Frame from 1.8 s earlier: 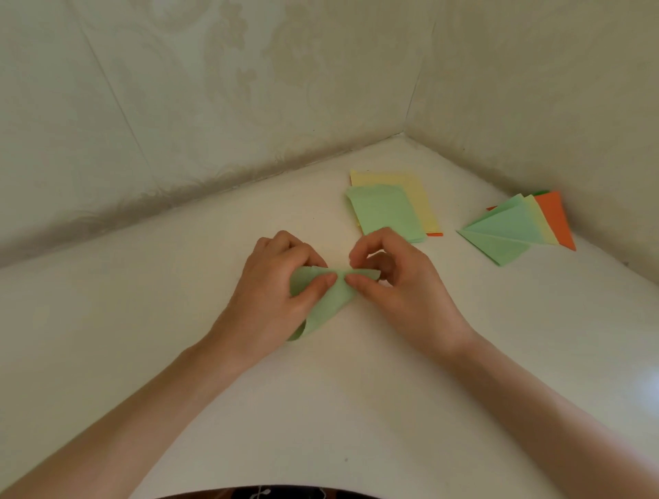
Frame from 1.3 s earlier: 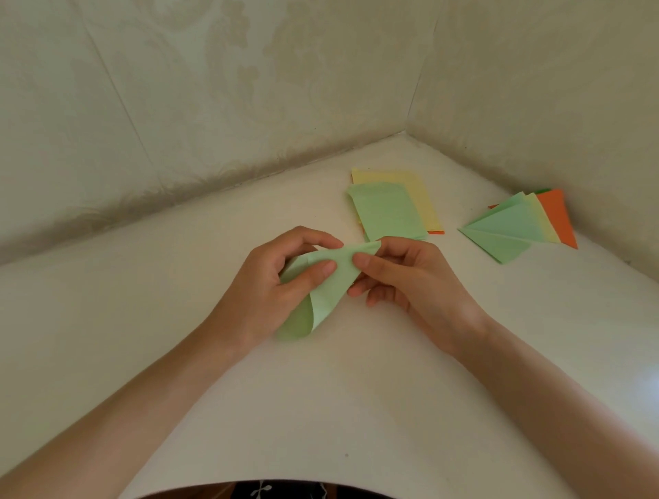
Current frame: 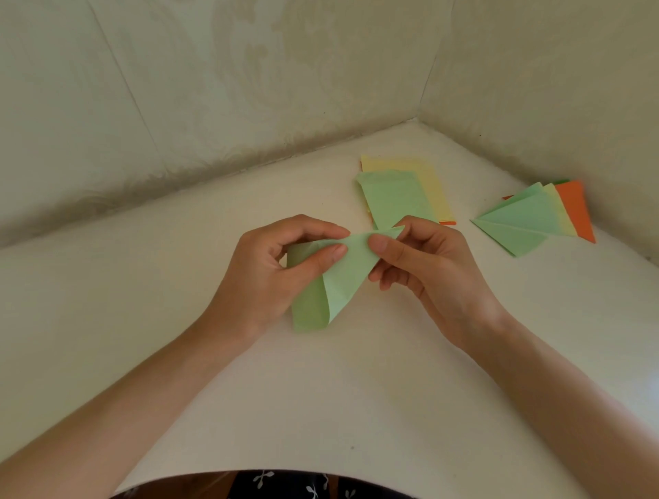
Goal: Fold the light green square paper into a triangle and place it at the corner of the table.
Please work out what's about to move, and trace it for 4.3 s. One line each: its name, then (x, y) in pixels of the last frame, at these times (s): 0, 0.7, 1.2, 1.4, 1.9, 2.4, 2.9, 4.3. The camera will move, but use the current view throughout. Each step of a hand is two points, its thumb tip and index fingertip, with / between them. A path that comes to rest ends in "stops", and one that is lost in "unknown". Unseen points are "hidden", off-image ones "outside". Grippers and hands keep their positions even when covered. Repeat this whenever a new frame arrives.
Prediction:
light green square paper: (336, 276) (331, 283) (345, 313) (334, 334) (346, 326) (329, 298) (314, 278) (341, 254)
left hand: (345, 249)/(351, 235) (351, 252)/(354, 246) (361, 272)/(361, 267) (367, 274)/(362, 277) (352, 253)/(348, 269) (301, 218)/(299, 229) (265, 205)/(265, 213) (344, 284)/(336, 285)
right hand: (375, 244)/(377, 252) (382, 233)/(366, 257) (376, 238)/(385, 270) (361, 252)/(370, 282) (351, 257)/(360, 282) (332, 267)/(341, 287) (337, 261)/(364, 291) (357, 295)/(359, 290)

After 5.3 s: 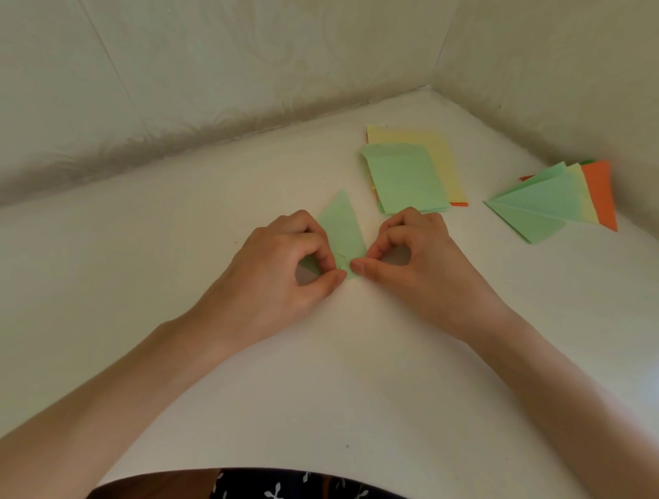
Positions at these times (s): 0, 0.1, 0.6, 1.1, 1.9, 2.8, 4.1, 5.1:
light green square paper: (343, 237) (343, 237) (343, 235) (342, 240) (339, 242) (337, 253) (333, 238) (334, 234)
left hand: (348, 273)/(334, 275) (348, 276)/(334, 275) (338, 296)/(341, 286) (337, 309)/(351, 279) (336, 307)/(359, 281) (327, 284)/(330, 258) (320, 239)/(302, 251) (309, 264)/(350, 255)
right hand: (347, 261)/(364, 266) (347, 262)/(364, 265) (361, 260)/(359, 248) (372, 240)/(360, 234) (365, 248)/(341, 222) (356, 263)/(332, 225) (365, 238)/(375, 250) (406, 250)/(358, 225)

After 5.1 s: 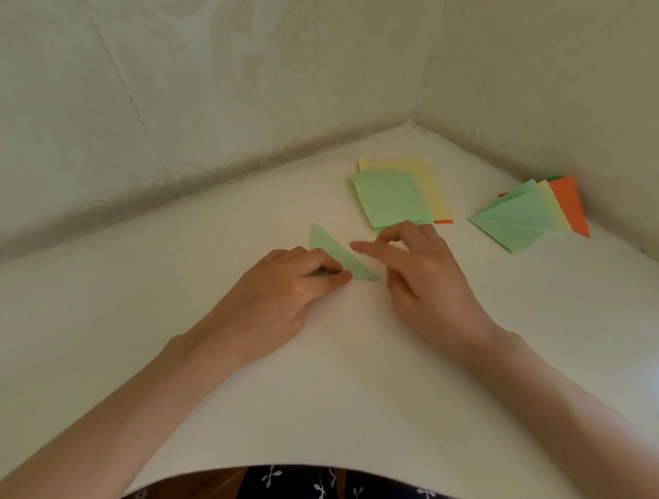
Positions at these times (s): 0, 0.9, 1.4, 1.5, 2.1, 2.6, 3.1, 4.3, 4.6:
light green square paper: (335, 254) (333, 265) (337, 275) (339, 278) (335, 282) (327, 272) (320, 256) (329, 238) (328, 240)
left hand: (314, 281)/(350, 272) (287, 278)/(335, 224) (338, 289)/(347, 243) (341, 292)/(350, 242) (337, 284)/(330, 262) (317, 245)/(320, 245) (317, 252)/(317, 257) (336, 260)/(345, 250) (328, 251)/(345, 253)
right hand: (398, 264)/(355, 245) (364, 275)/(360, 275) (368, 263)/(362, 269) (368, 266)/(365, 269) (366, 274)/(359, 275) (369, 275)/(353, 274) (362, 256)/(363, 262) (368, 246)/(364, 253) (368, 252)/(354, 267)

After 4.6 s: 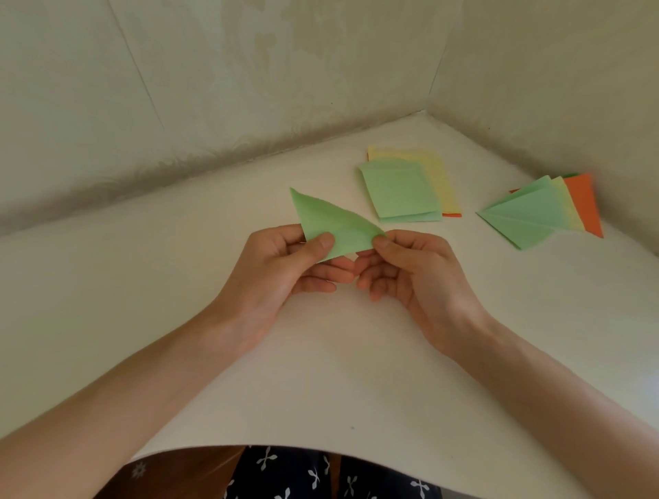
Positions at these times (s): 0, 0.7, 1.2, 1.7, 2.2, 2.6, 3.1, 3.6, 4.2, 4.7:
light green square paper: (333, 226) (329, 224) (327, 219) (330, 223) (326, 221) (328, 219) (330, 221) (314, 235) (335, 202) (351, 260)
left hand: (331, 238)/(349, 240) (325, 234)/(342, 229) (327, 237)/(340, 222) (317, 222)/(342, 227) (327, 233)/(330, 246) (325, 230)/(331, 235) (333, 237)/(338, 231) (339, 235)/(335, 244) (303, 194)/(302, 193) (345, 264)/(349, 238)
right hand: (373, 241)/(357, 255) (366, 244)/(351, 238) (381, 234)/(373, 230) (380, 231)/(370, 236) (373, 231)/(370, 243) (390, 218)/(368, 236) (374, 232)/(371, 247) (340, 273)/(356, 283) (359, 238)/(370, 251) (360, 234)/(361, 244)

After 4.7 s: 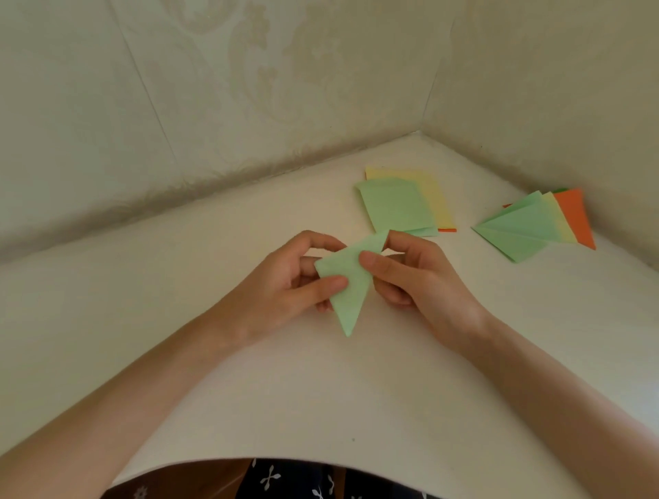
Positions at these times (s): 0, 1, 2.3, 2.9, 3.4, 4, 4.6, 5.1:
light green square paper: (350, 276) (360, 262) (525, 248) stops
light green square paper: (396, 206) (396, 206) (396, 206) (396, 206) (403, 210) (335, 244) (329, 271) (342, 253)
left hand: (344, 279)/(348, 254) (338, 261)/(340, 279) (424, 237)/(421, 252) (355, 238)/(360, 240) (338, 229)/(332, 225) (310, 218)/(316, 220) (315, 233)/(311, 219) (337, 291)/(327, 275)
right hand: (358, 250)/(359, 260) (355, 259)/(360, 268) (559, 258)/(562, 279) (425, 220)/(429, 198) (431, 187)/(418, 195) (377, 228)/(383, 232) (352, 271)/(338, 276) (360, 277)/(346, 277)

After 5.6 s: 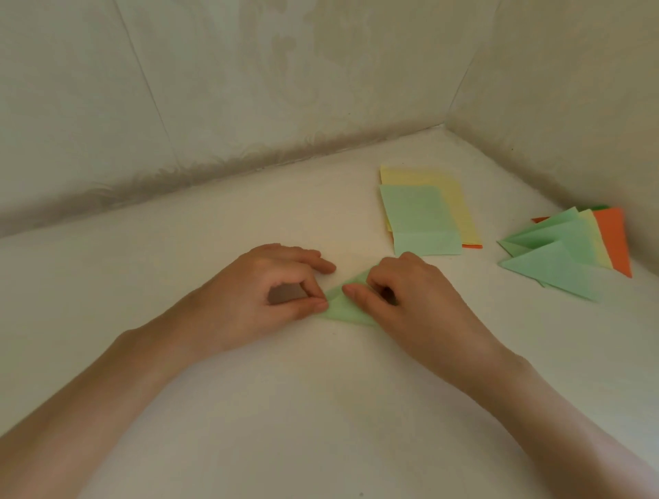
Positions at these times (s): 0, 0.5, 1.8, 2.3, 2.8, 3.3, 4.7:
light green square paper: (355, 301) (351, 301) (382, 294) (377, 296) (380, 294) (396, 296) (378, 282)
left hand: (329, 305)/(332, 295) (336, 316)/(318, 305) (326, 331)/(337, 308) (332, 349)/(334, 311) (338, 356)/(328, 322) (348, 319)/(331, 315) (353, 342)/(373, 325)
right hand: (342, 281)/(389, 307) (354, 274)/(380, 294) (365, 327)/(365, 287) (381, 363)/(370, 306) (367, 359)/(355, 315) (439, 309)/(418, 268) (386, 299)/(389, 299)

